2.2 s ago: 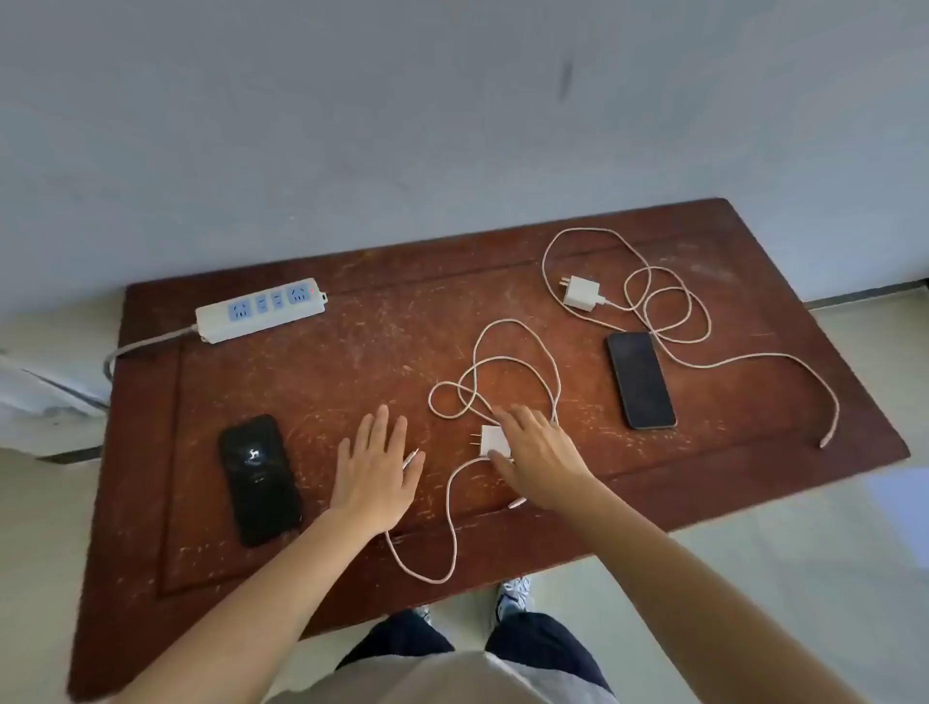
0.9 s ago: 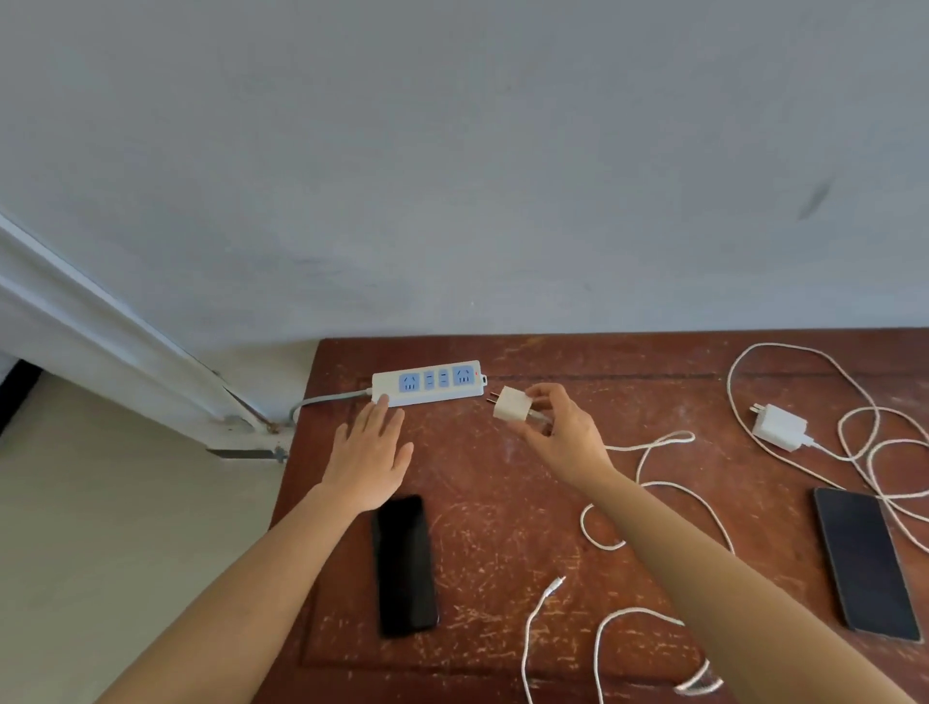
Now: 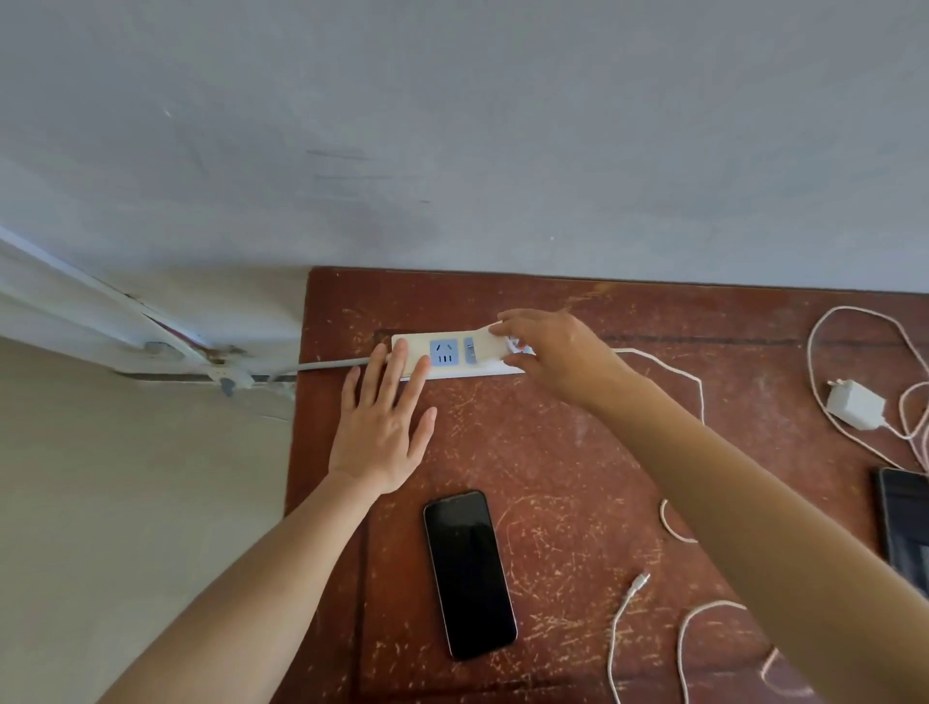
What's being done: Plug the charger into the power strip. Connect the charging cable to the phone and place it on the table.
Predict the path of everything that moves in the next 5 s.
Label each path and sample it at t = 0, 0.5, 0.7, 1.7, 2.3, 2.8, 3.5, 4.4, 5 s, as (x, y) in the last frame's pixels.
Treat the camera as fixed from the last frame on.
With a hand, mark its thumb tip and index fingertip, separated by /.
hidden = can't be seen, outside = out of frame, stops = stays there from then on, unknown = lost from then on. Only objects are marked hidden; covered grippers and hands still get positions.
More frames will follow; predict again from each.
small white charger plug: (495, 343) (477, 341) (479, 344) (469, 339) stops
black phone with cartoon case: (469, 573) (469, 573) (469, 573) (469, 573) (469, 573) (475, 543) (507, 552) (642, 508) (610, 485)
white charging cable: (668, 520) (662, 519) (697, 531) (759, 514) (759, 514) (736, 558) (860, 693) (740, 565) (745, 567)
left hand: (430, 411)/(419, 360) (425, 405)/(420, 358) (421, 405)/(418, 356) (476, 490)/(440, 440) (563, 601)/(510, 549) (517, 562)/(439, 530) (534, 529)/(498, 524) (531, 522)/(522, 520) (527, 512)/(521, 509)
right hand: (515, 358)/(497, 327) (481, 349)/(467, 312) (486, 353)/(475, 315) (604, 433)/(595, 392) (662, 570)/(660, 508) (644, 606)/(667, 549) (626, 637)/(614, 681) (669, 558)/(645, 550) (629, 541)/(644, 470)

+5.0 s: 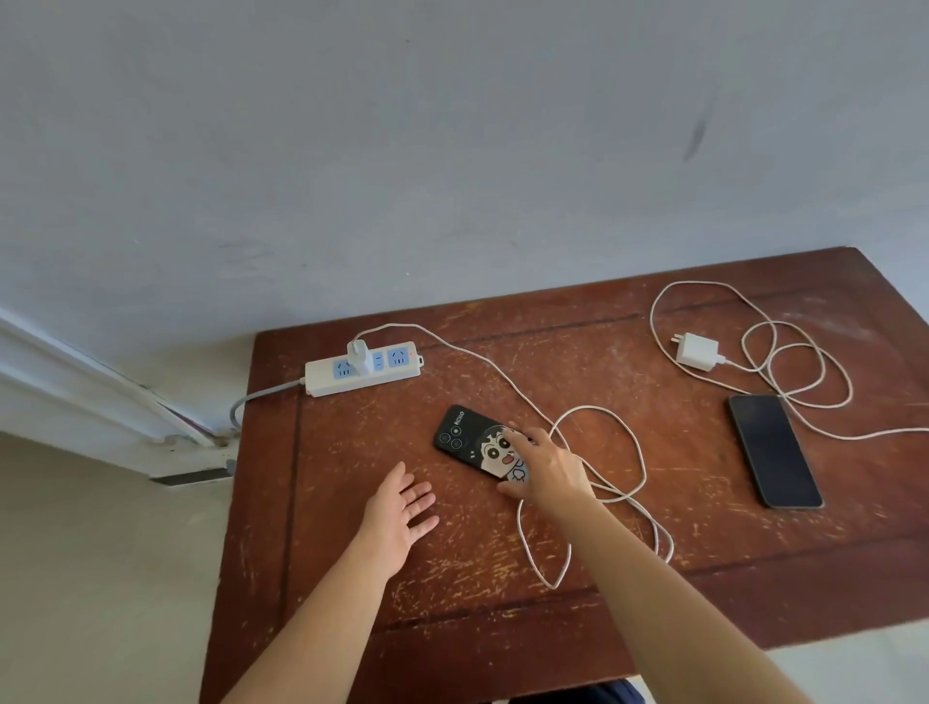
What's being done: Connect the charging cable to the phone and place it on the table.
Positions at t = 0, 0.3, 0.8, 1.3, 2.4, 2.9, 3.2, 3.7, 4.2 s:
black phone with cartoon case: (480, 443) (475, 445) (441, 461) (392, 457) (360, 421) (368, 426) stops
white charging cable: (595, 486) (589, 481) (566, 480) (565, 478) (561, 499) stops
left hand: (406, 469)/(418, 479) (398, 462)/(415, 479) (364, 417)/(426, 423) (352, 432)/(386, 424) (311, 398)/(355, 375) (305, 383)/(379, 370) (316, 383)/(391, 373) (302, 380)/(393, 368) (294, 384)/(384, 371)
right hand: (500, 485)/(508, 427) (476, 477)/(490, 451) (474, 461)/(451, 490) (480, 515)/(484, 501) (419, 472)/(399, 485) (423, 493)/(417, 519) (430, 501)/(424, 529) (448, 472)/(424, 492) (452, 472)/(431, 480)

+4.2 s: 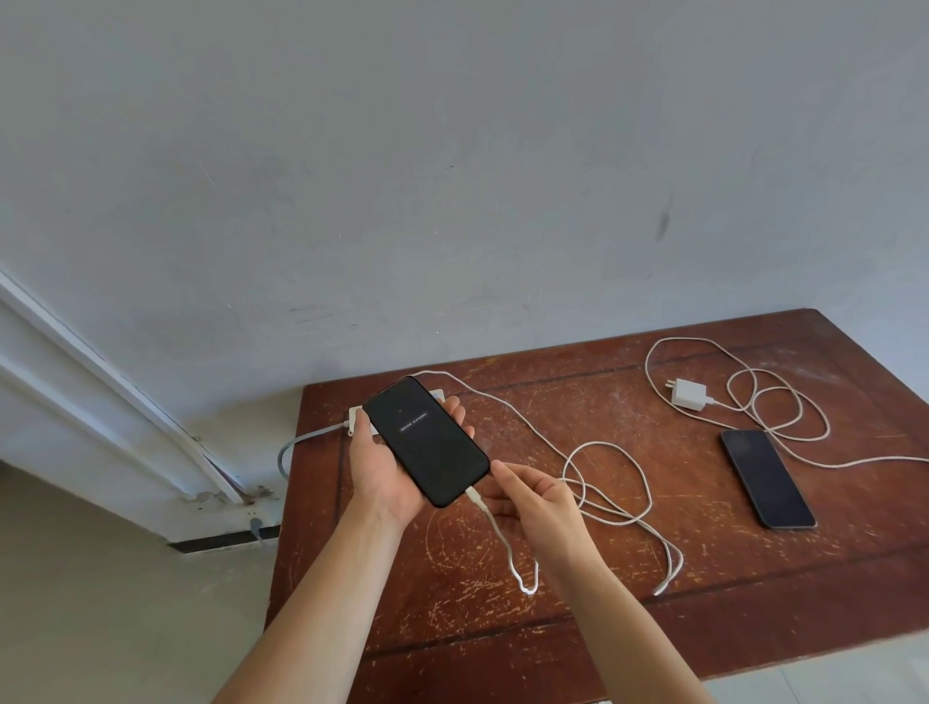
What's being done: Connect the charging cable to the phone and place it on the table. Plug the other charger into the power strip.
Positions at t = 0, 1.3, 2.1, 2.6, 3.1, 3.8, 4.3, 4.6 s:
black phone with cartoon case: (427, 440) (431, 472) (410, 480) stops
left hand: (367, 402)/(433, 396) (395, 435)/(427, 436) (381, 467)/(400, 471) (363, 470)/(377, 490) (408, 453)/(396, 425) (781, 542)/(744, 484) (759, 485)/(717, 451) (742, 466)/(699, 438)
right hand: (495, 463)/(478, 470) (479, 518)/(469, 505) (435, 517)/(435, 509) (440, 520)/(436, 504) (536, 463)/(564, 431) (925, 598)/outside (876, 537)/(880, 507) (829, 461)/(824, 432)

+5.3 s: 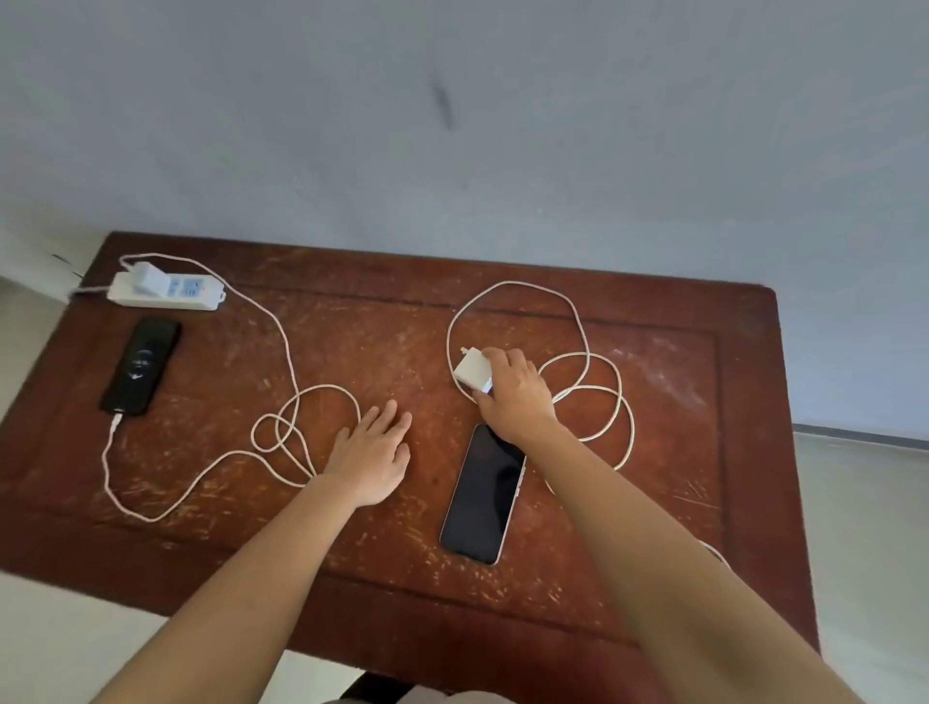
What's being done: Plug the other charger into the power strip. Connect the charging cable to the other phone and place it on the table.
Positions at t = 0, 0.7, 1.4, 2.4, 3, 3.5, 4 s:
large white charger plug: (475, 370) (284, 321) (236, 315) (198, 282) (196, 286) stops
white charging cable: (581, 386) (503, 425) (495, 409) (495, 408) (517, 417) (537, 431) (537, 431)
left hand: (406, 439)/(406, 407) (199, 374)/(189, 334) (157, 295)/(157, 273) (179, 305)/(177, 285) (191, 323)/(179, 287) (138, 309)/(129, 268) (324, 431)/(338, 387)
right hand: (477, 391)/(487, 352) (284, 346)/(298, 299) (236, 332)/(248, 297) (192, 289)/(192, 269) (189, 299)/(187, 272) (195, 300)/(196, 247) (448, 524)/(493, 489)

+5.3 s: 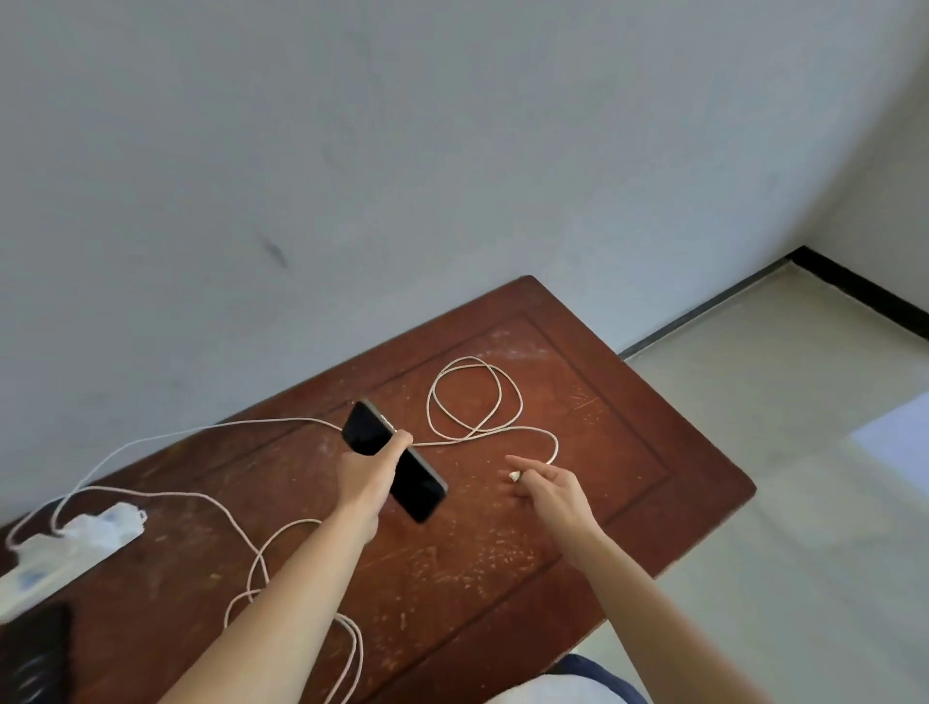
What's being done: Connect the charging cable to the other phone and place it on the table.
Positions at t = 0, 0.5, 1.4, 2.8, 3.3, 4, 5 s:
black phone with light rim: (396, 462) (366, 441) (353, 444) (354, 423) (360, 423) (371, 424) (392, 427)
white charging cable: (473, 433) (432, 380) (438, 408) stops
left hand: (409, 438)/(396, 453) (370, 401)/(355, 418) (281, 413)/(359, 395) (282, 395)/(358, 377) (288, 395)/(369, 380) (297, 385)/(373, 380) (332, 403)/(382, 395)
right hand: (520, 481)/(503, 466) (420, 462)/(404, 455) (483, 473)/(459, 487) (421, 472)/(412, 500) (419, 469)/(410, 496) (439, 444)/(413, 483) (448, 470)/(426, 475)

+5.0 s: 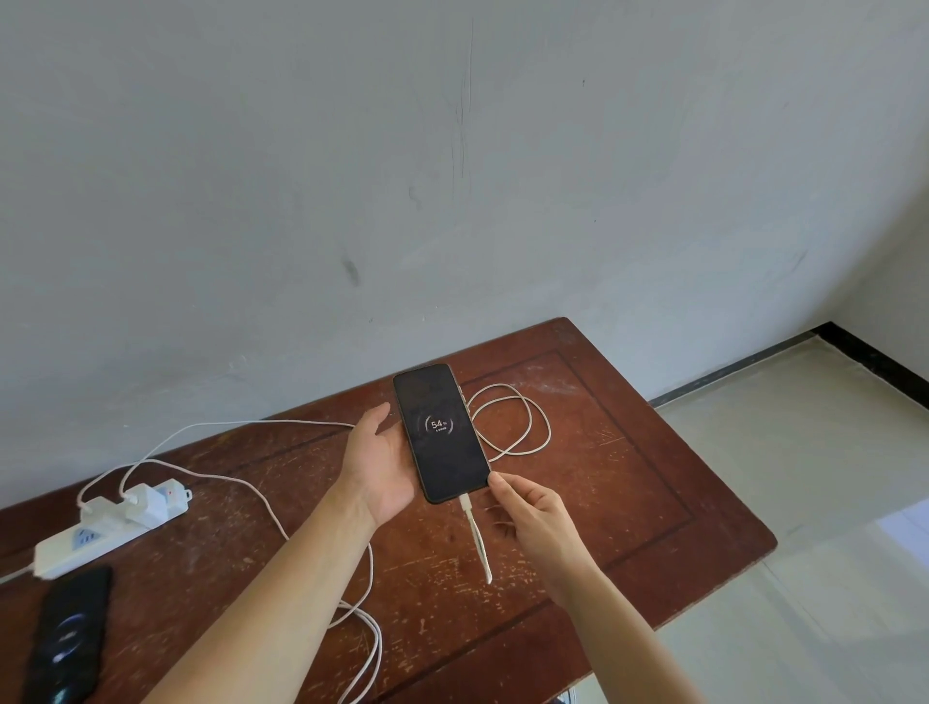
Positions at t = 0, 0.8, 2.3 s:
black phone with light rim: (441, 431) (447, 454) (476, 523)
white charging cable: (476, 422) (474, 425) (475, 458)
left hand: (391, 403)/(435, 402) (415, 447)/(438, 439) (449, 513)/(444, 519)
right hand: (493, 475)/(472, 477) (465, 571)/(469, 592) (568, 544)/(565, 530)

